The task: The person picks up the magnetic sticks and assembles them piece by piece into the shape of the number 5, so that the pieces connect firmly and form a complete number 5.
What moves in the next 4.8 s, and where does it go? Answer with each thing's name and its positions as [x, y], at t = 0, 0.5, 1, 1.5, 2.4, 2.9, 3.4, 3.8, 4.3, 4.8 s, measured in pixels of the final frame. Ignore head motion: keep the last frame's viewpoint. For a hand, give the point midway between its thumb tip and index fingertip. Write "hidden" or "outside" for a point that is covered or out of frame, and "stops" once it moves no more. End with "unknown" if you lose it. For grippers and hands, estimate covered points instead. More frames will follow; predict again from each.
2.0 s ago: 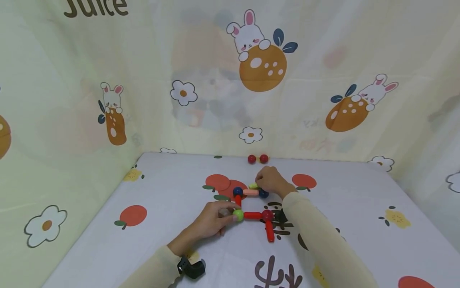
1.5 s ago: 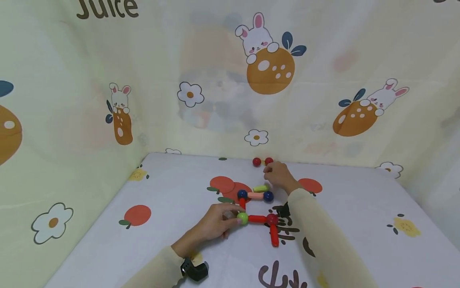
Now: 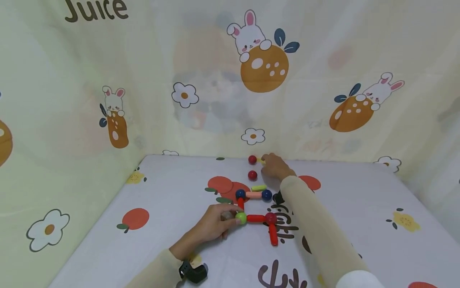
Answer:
red magnetic ball: [252, 175] [244, 187] [245, 187] [245, 186] [249, 184] [249, 183] [250, 181] [250, 182] [249, 178] [255, 181]
right hand: [269, 165] [251, 173] [248, 182] [250, 186] [255, 185] [257, 183] [256, 181] [256, 183] [254, 178] [260, 182]

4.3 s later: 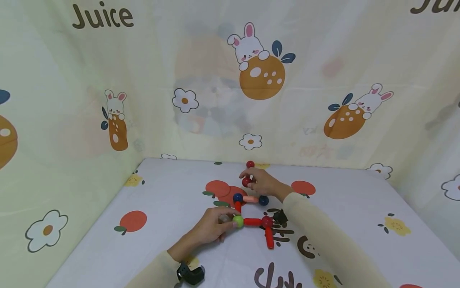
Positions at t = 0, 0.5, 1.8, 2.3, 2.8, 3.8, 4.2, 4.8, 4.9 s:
red magnetic ball: [247, 182] [252, 185] [263, 193] [267, 196] [266, 208] [269, 228] [268, 241] [270, 253] [270, 253]
right hand: [251, 181] [257, 185] [267, 192] [270, 196] [270, 207] [272, 227] [272, 239] [273, 252] [273, 254]

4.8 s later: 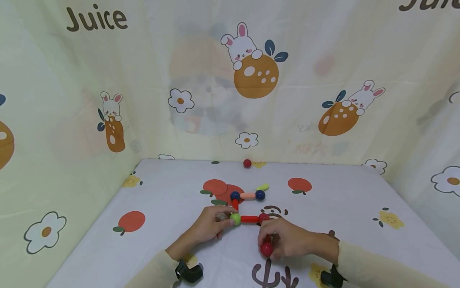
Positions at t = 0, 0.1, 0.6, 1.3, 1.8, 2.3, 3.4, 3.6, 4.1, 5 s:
right hand: [270, 248] [270, 250] [269, 253] [269, 253] [270, 252] [268, 236] [265, 189] [267, 185] [268, 185] [268, 191]

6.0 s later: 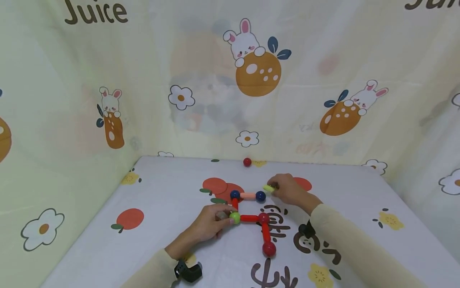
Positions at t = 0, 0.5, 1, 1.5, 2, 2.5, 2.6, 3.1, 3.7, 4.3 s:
lime green magnetic stick: [270, 189] [264, 191] [258, 202] [256, 219] [255, 234] [254, 243] [254, 244] [253, 247] stops
right hand: [275, 188] [269, 191] [263, 203] [261, 218] [260, 232] [259, 242] [259, 243] [258, 246] stops

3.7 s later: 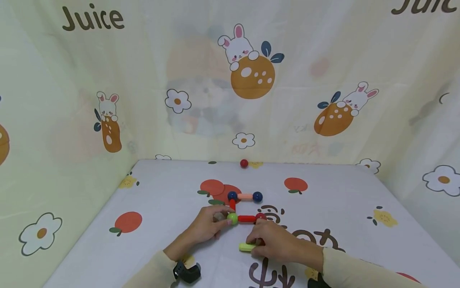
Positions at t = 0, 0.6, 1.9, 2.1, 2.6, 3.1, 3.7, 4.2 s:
red magnetic ball: [244, 163] [244, 163] [244, 163] [244, 163] [244, 163] [246, 164] [249, 172] [253, 172]
right hand: [254, 246] [254, 246] [250, 185] [250, 176] [251, 168] [249, 167] [253, 176] [256, 174]

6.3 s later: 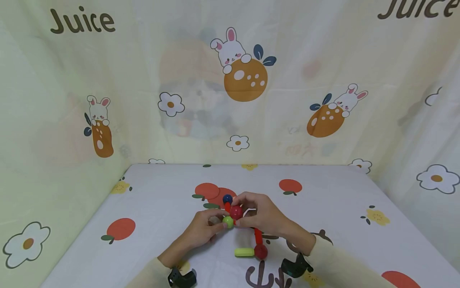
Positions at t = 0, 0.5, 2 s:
red magnetic ball: [236, 212] [233, 238] hidden
right hand: [241, 211] [239, 236] unknown

